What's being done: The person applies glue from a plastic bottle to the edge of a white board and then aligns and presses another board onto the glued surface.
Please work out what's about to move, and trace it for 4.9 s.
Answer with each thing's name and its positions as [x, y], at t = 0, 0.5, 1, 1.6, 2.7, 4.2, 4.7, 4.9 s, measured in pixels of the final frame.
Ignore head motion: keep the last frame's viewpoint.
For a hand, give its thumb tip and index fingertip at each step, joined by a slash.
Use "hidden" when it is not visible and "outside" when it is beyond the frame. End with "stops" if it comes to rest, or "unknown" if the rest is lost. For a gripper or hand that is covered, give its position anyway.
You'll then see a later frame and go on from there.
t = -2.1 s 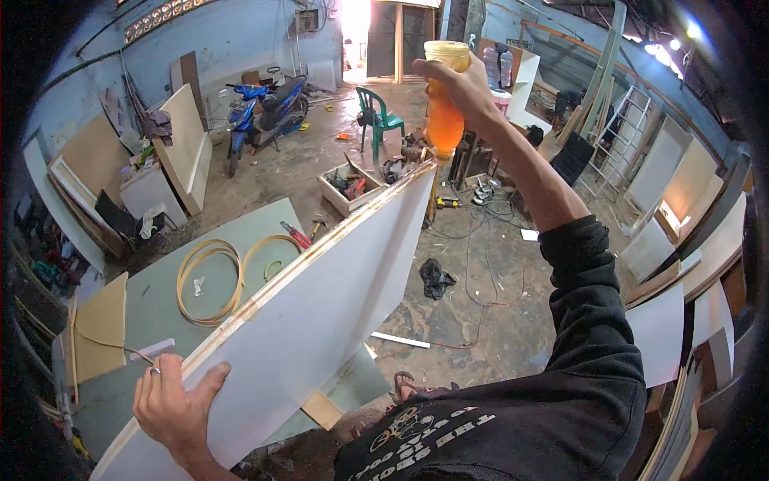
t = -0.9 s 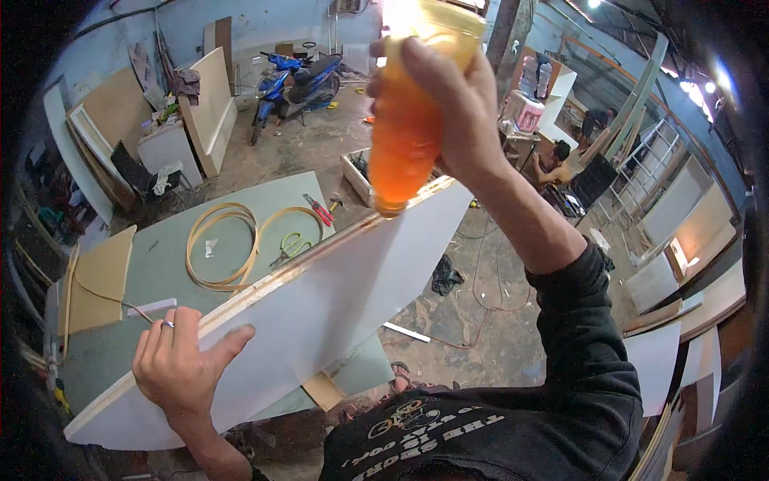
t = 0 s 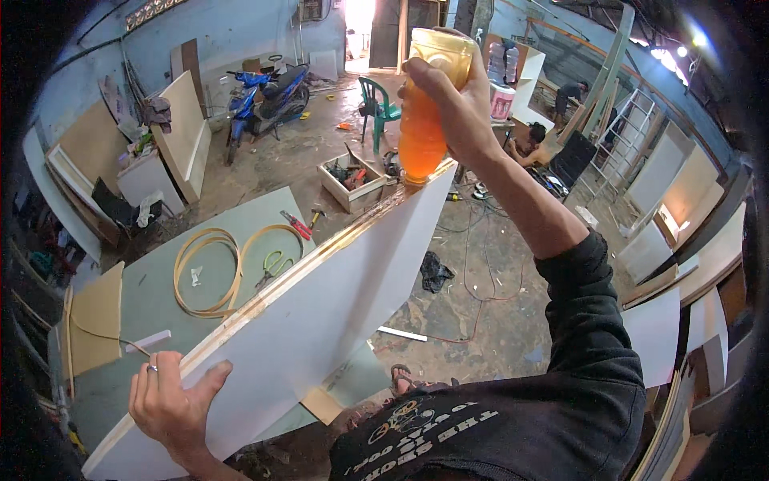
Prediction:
plastic bottle of orange glue: [430, 108] [487, 105] [458, 95] [335, 141] [357, 129] [193, 207] [271, 166] [314, 142]
large white board: [308, 322] [327, 311] [301, 330] [262, 359] [265, 356] [227, 393] [244, 376] [247, 370]
left hand: [221, 367]/[177, 361] [225, 367]/[178, 368] [219, 368]/[180, 361] [190, 393]/[154, 386] [188, 388]/[147, 392] [192, 388]/[148, 383] stops
right hand: [413, 65]/[431, 40] [473, 73]/[496, 53] [461, 43]/[459, 42] [297, 80]/[304, 70] [318, 87]/[341, 51] [139, 139]/[164, 142] [229, 108]/[239, 110] [283, 84]/[292, 83]

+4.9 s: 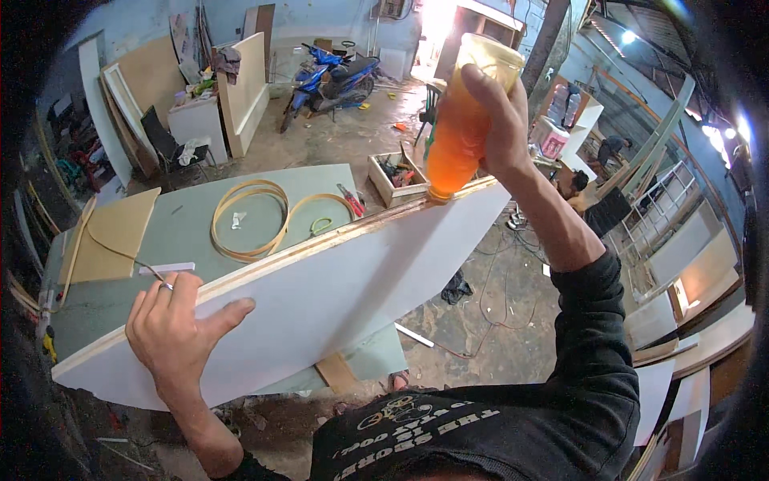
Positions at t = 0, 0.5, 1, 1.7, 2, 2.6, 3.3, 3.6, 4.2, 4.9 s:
plastic bottle of orange glue: [466, 118] [409, 119] [231, 150] [449, 123] [505, 121] [607, 170] [366, 151] [250, 175] [316, 328] [191, 187]
large white board: [315, 301] [297, 310] [289, 315] [312, 310] [323, 306] [296, 308] [187, 368] [250, 336] [289, 330] [227, 350]
left hand: [238, 305]/[195, 292] [240, 297]/[194, 283] [243, 291]/[196, 277] [245, 301]/[197, 296] [241, 301]/[195, 295] [144, 358]/[118, 338] [91, 383]/[72, 370] [91, 375]/[76, 356] [82, 366]/[70, 348] [153, 353]/[115, 328]
right hand: [464, 69]/[459, 70] [401, 62]/[392, 78] [172, 92]/[205, 53] [444, 69]/[434, 74] [504, 77]/[516, 64] [637, 172]/[618, 144] [445, 51]/[370, 35] [266, 110]/[242, 103] [264, 358]/[262, 257] outside/[194, 15]

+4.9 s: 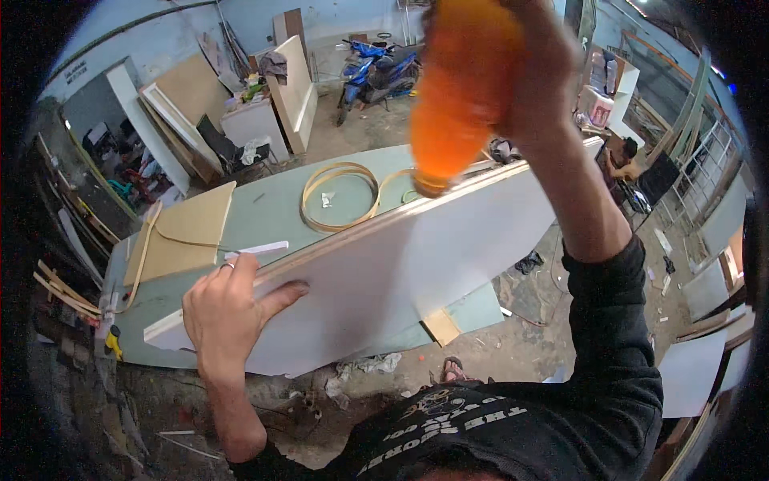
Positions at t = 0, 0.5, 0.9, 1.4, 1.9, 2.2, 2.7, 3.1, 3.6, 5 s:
plastic bottle of orange glue: [463, 90] [430, 98] [463, 92] [521, 90] [562, 85] [565, 93] [488, 100] [365, 112] [417, 97] [465, 95]
large white board: [390, 274] [382, 272] [400, 265] [412, 260] [417, 260] [420, 256] [393, 268] [379, 280] [382, 277] [397, 270]
left hand: [302, 291]/[252, 272] [298, 290]/[249, 277] [305, 291]/[251, 288] [300, 299]/[249, 296] [297, 301]/[244, 297] [297, 299]/[244, 296] [300, 292]/[248, 286] [304, 290]/[252, 278] [305, 294]/[254, 283] [307, 295]/[253, 289]
right hand: outside [410, 29]/[404, 37] [443, 30]/[436, 32] [512, 32]/[505, 36] [552, 39]/[550, 35] [555, 47]/[555, 43] [471, 45]/[462, 48] [331, 34]/[328, 38] [397, 22]/[388, 38] [454, 34]/[436, 46]

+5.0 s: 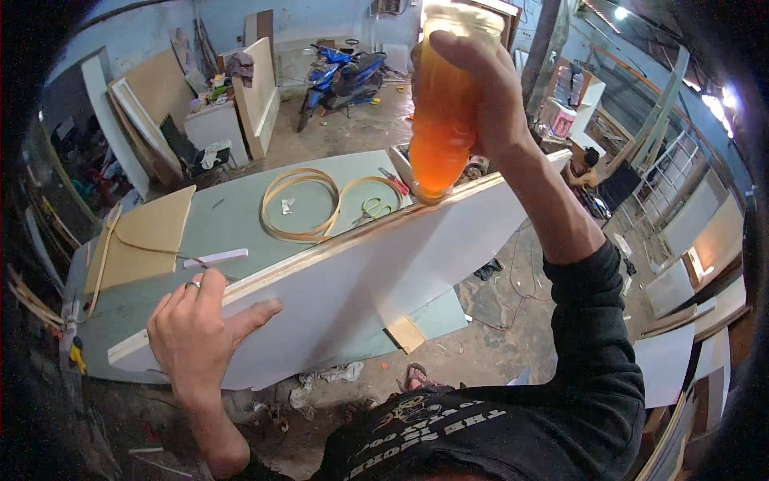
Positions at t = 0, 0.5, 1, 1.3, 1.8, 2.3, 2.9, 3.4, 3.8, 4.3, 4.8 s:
plastic bottle of orange glue: [448, 102] [268, 148] [352, 114] [395, 109] [287, 140] [271, 147] [310, 306] [282, 337] [285, 332] [289, 315] [170, 131]
large white board: [367, 279] [354, 294] [345, 305] [346, 301] [361, 293] [315, 311] [271, 333] [275, 307] [254, 325] [252, 314] [257, 315]
left hand: [274, 305]/[218, 298] [275, 308]/[219, 284] [281, 307]/[225, 287] [284, 302]/[224, 288] [278, 300]/[222, 282] [285, 295]/[227, 278] [267, 276]/[225, 240] [240, 285]/[213, 207] [154, 339]/[99, 291] [203, 350]/[187, 335] [203, 360]/[192, 346]
right hand: [446, 41]/[424, 51] [215, 54]/[231, 74] [325, 31]/[314, 50] [376, 30]/[362, 52] [231, 58]/[236, 68] [234, 72]/[246, 63] [325, 327]/[275, 268] [302, 353]/[249, 303] [302, 348]/[263, 299] [296, 339]/[265, 281] [126, 34]/[145, 34]

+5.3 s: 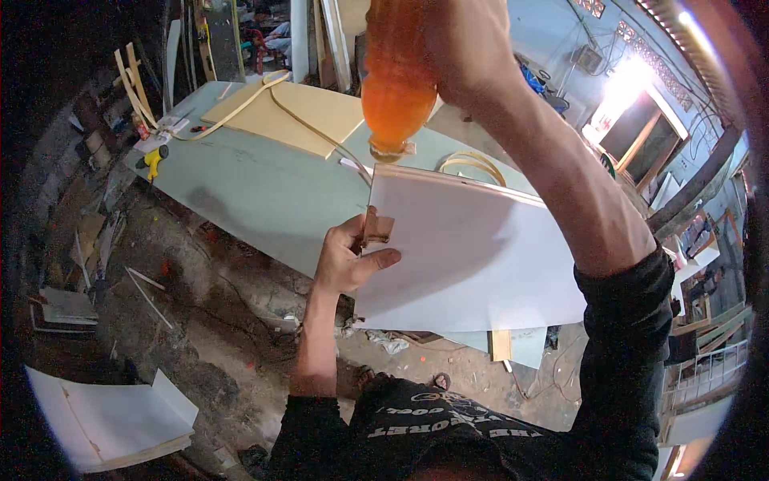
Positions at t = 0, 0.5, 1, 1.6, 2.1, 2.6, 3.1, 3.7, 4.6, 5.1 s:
plastic bottle of orange glue: [402, 70] [430, 72] [495, 86] [569, 119] [605, 141] [603, 144] [569, 124] [579, 126] [438, 62] [512, 92]
large white board: [487, 259] [485, 254] [500, 262] [505, 267] [514, 269] [511, 271] [511, 273] [505, 271] [497, 276] [500, 275]
left hand: [402, 259]/[392, 233] [404, 263]/[392, 240] [400, 263]/[385, 247] [394, 265]/[384, 246] [388, 266]/[376, 247] [384, 270]/[372, 250] [388, 272]/[375, 252] [397, 269]/[373, 260] [407, 278]/[390, 259] [409, 272]/[387, 255]
right hand: outside outside outside [587, 45]/[564, 45] [626, 87]/[608, 85] [617, 90]/[600, 82] [588, 53]/[568, 49] [601, 58]/[570, 61] outside outside/[503, 5]

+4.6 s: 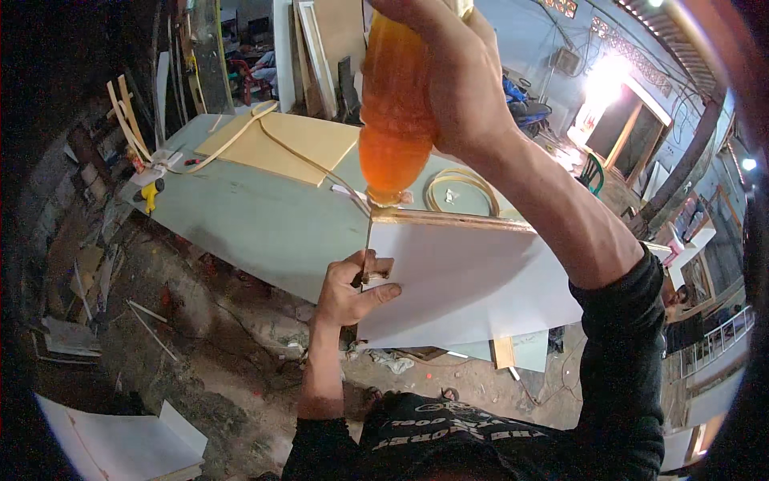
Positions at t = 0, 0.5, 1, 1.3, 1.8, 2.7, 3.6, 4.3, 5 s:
plastic bottle of orange glue: [402, 96] [474, 111] [400, 103] [427, 110] [579, 151] [666, 216] [681, 229] [693, 246] [609, 361]
large white board: [487, 283] [489, 282] [489, 284] [494, 286] [502, 286] [508, 282] [503, 281] [512, 287] [469, 295]
left hand: [401, 293]/[384, 277] [402, 288]/[381, 274] [400, 285]/[371, 280] [398, 288]/[367, 284] [385, 285]/[362, 279] [335, 276]/[320, 245] [290, 263]/[264, 243] [310, 253]/[276, 227] [293, 279]/[266, 249]
right hand: outside/[387, 19] [476, 20]/[459, 32] outside/[395, 4] [402, 7]/[409, 10] [592, 95]/[572, 102] [674, 182]/[677, 179] [690, 204]/[698, 209] [695, 222]/[706, 227] [621, 338]/[625, 339]

